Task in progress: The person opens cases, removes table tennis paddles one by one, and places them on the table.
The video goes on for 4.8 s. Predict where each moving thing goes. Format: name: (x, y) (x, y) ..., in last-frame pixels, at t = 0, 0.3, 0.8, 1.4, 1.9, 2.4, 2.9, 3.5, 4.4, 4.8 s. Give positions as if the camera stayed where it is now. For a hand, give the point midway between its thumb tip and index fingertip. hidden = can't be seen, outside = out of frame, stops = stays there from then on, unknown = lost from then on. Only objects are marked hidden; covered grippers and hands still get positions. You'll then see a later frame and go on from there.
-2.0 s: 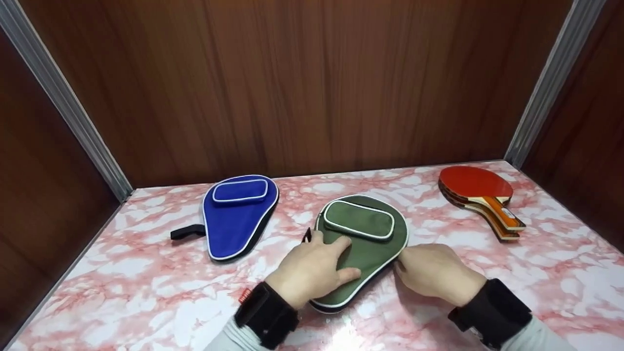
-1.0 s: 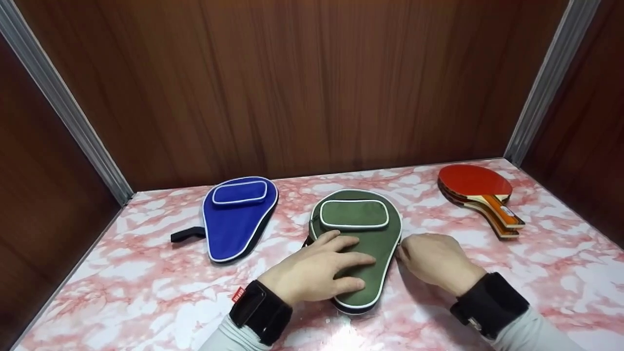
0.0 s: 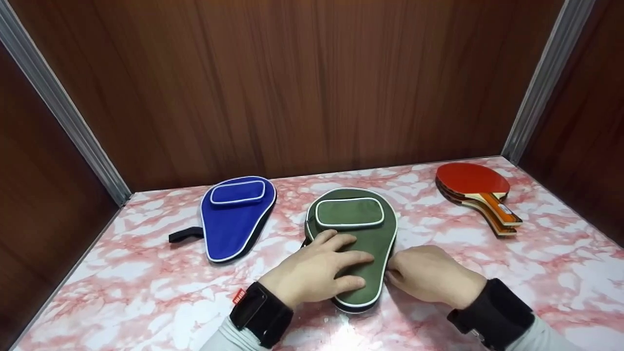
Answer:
green paddle case: (353, 245) (353, 244) (345, 242) (343, 241) (344, 241) (343, 240) (343, 241) (343, 241) (344, 243) (335, 239)
left hand: (373, 267) (374, 266) (378, 263) (378, 262) (378, 262) (378, 262) (377, 262) (378, 262) (373, 260) (360, 259)
right hand: (396, 274) (391, 282) (403, 269) (407, 274) (409, 285) (407, 295) (393, 310) (379, 318) (388, 306) (413, 258)

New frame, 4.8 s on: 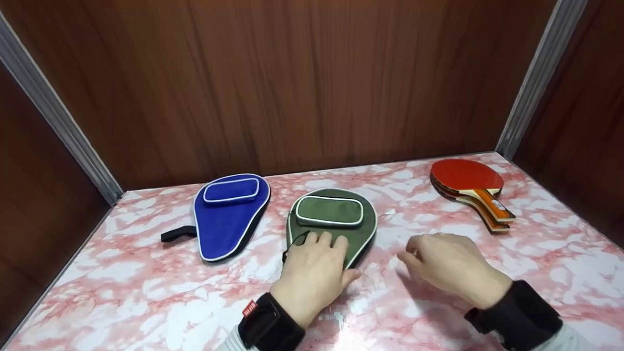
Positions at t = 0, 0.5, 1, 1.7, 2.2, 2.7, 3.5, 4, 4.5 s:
green paddle case: (329, 237) (327, 237) (327, 237) (327, 234) (326, 233) (318, 234) (310, 235) stops
left hand: (354, 257) (338, 249) (341, 252) (332, 242) (325, 233) (309, 235) (292, 246) (293, 248) (296, 251)
right hand: (407, 255) (394, 234) (391, 233) (389, 238) (391, 237) (383, 235) (348, 263) (359, 263) (367, 262)

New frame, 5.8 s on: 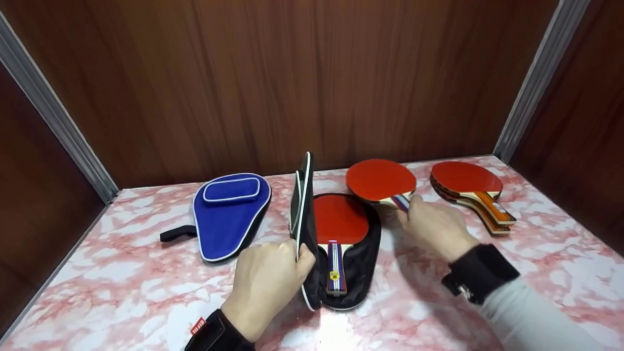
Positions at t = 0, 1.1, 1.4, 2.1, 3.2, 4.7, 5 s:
red paddle with blue striped handle: (389, 189) (400, 197) (400, 197) (399, 198) (394, 203) stops
right hand: (412, 209) (419, 221) (418, 221) (417, 225) (375, 221) (343, 261) (352, 258)

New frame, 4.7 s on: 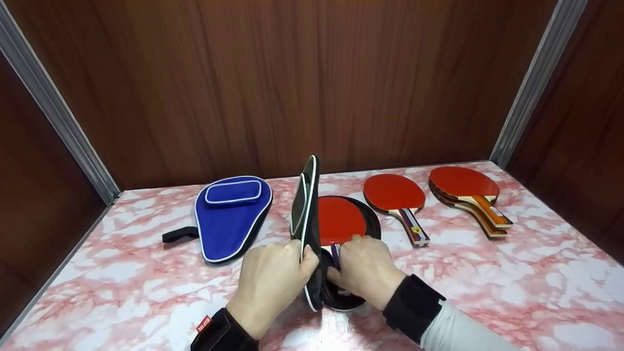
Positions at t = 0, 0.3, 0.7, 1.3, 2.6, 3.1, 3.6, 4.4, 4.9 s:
red paddle with blue striped handle: (336, 235) (338, 231) (342, 227) (363, 206) (401, 195) stops
left hand: (306, 254) (306, 253) (305, 253) (305, 254) (305, 256) (305, 255) (305, 255) (306, 255) (321, 255)
right hand: (344, 262) (352, 259) (362, 253) (385, 229) (416, 216) (416, 216) (414, 217) (414, 218) (422, 205)

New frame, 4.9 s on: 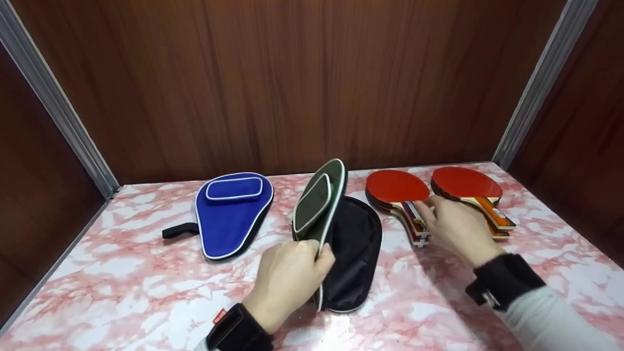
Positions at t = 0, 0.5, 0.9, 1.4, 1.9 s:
green paddle case: (332, 240) (340, 247) (341, 251) (334, 243) hidden
left hand: (324, 255) (357, 263) (361, 296) (358, 289) unknown
right hand: (425, 206) (416, 211) (406, 219) (400, 221) unknown

